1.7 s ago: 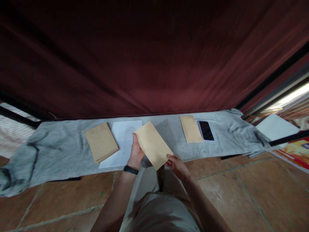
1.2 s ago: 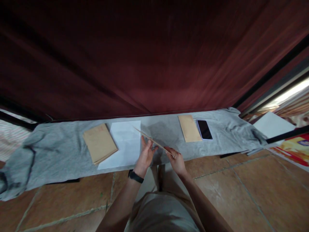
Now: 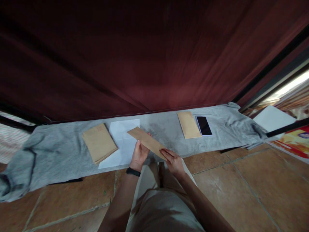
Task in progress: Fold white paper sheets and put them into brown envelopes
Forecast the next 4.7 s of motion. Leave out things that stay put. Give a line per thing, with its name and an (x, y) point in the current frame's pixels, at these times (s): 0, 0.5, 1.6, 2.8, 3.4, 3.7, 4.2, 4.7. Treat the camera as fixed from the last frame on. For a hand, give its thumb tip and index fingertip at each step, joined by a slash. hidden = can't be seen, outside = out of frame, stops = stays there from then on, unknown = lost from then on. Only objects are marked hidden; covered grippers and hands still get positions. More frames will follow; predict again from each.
brown envelope: (149, 142) (148, 143) (149, 143) (159, 135) (156, 135) stops
left hand: (140, 138)/(144, 133) (140, 138)/(144, 133) (142, 141)/(147, 137) (163, 149)/(160, 145) (156, 147)/(150, 142) (161, 156)/(161, 149) (159, 162)/(161, 151) (158, 161)/(159, 151)
right hand: (167, 159)/(159, 151) (168, 159)/(159, 151) (168, 159)/(160, 153) (162, 154)/(160, 147) (166, 156)/(165, 148) (167, 156)/(165, 148) (162, 158)/(159, 150) (162, 158)/(159, 151)

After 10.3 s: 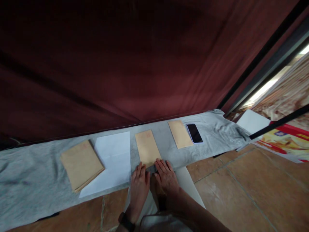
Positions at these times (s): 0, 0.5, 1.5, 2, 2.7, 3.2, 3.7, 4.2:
brown envelope: (148, 148) (147, 147) (157, 145) (177, 131) (181, 132) stops
left hand: (147, 173)/(146, 167) (150, 161)/(144, 154) (160, 161)/(158, 161) (178, 146)/(175, 146) (180, 144)/(177, 143) (178, 144)/(175, 141) (177, 145)/(176, 144) (177, 146)/(176, 145)
right hand: (156, 174)/(155, 163) (155, 169)/(154, 159) (170, 154)/(171, 158) (189, 142)/(188, 147) (193, 147)/(191, 144) stops

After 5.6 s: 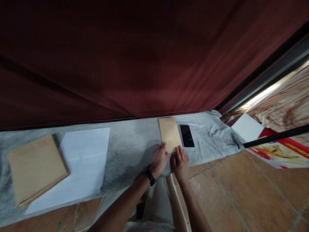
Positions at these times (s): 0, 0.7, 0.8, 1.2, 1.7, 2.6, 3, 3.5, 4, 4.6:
left hand: (165, 153)/(168, 146) (166, 153)/(167, 150) (166, 153)/(167, 150) (171, 154)/(175, 148) (169, 159)/(173, 151) (166, 170)/(166, 157) (168, 167)/(168, 156) (167, 166)/(167, 155) (167, 166)/(167, 154) (165, 169)/(165, 156)

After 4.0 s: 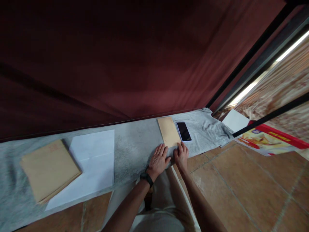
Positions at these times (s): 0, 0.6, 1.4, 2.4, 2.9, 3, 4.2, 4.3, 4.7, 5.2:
white paper sheet: (91, 161) (91, 161) (91, 161) (91, 162) (90, 161) (91, 161) (113, 154) (124, 152) (139, 150) (137, 147)
left hand: (169, 158)/(168, 148) (168, 160)/(166, 149) (108, 189)/(102, 177) (105, 183)/(105, 186) (99, 183)/(96, 189) (99, 183)/(95, 190) (93, 184)/(93, 179) (97, 182)/(96, 176) (124, 173)/(123, 165) (133, 165)/(133, 156)
right hand: (177, 150)/(177, 143) (176, 153)/(176, 145) (121, 172)/(116, 165) (122, 169)/(116, 168) (120, 167)/(114, 167) (118, 166)/(112, 166) (134, 155)/(135, 160) (143, 154)/(144, 158) (156, 151)/(155, 154) (154, 149)/(154, 153)

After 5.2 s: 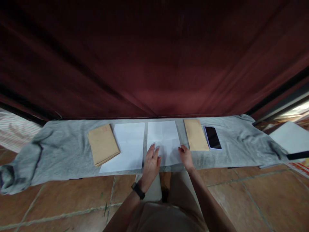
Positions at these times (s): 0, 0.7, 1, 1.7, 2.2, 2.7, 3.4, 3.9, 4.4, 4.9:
left hand: (159, 157)/(160, 149) (168, 151)/(165, 142) (168, 150)/(165, 141) (161, 147)/(157, 138) (171, 135)/(169, 128) (160, 132)/(156, 125) (159, 132)/(156, 125) (159, 131)/(156, 126) (171, 160)/(168, 148) (160, 168)/(156, 155)
right hand: (179, 148)/(178, 151) (180, 147)/(178, 146) (177, 146)/(176, 140) (169, 144)/(170, 136) (171, 145)/(171, 136) (170, 140)/(170, 134) (172, 131)/(173, 125) (167, 153)/(167, 144) (169, 154)/(168, 145) (175, 158)/(175, 149)

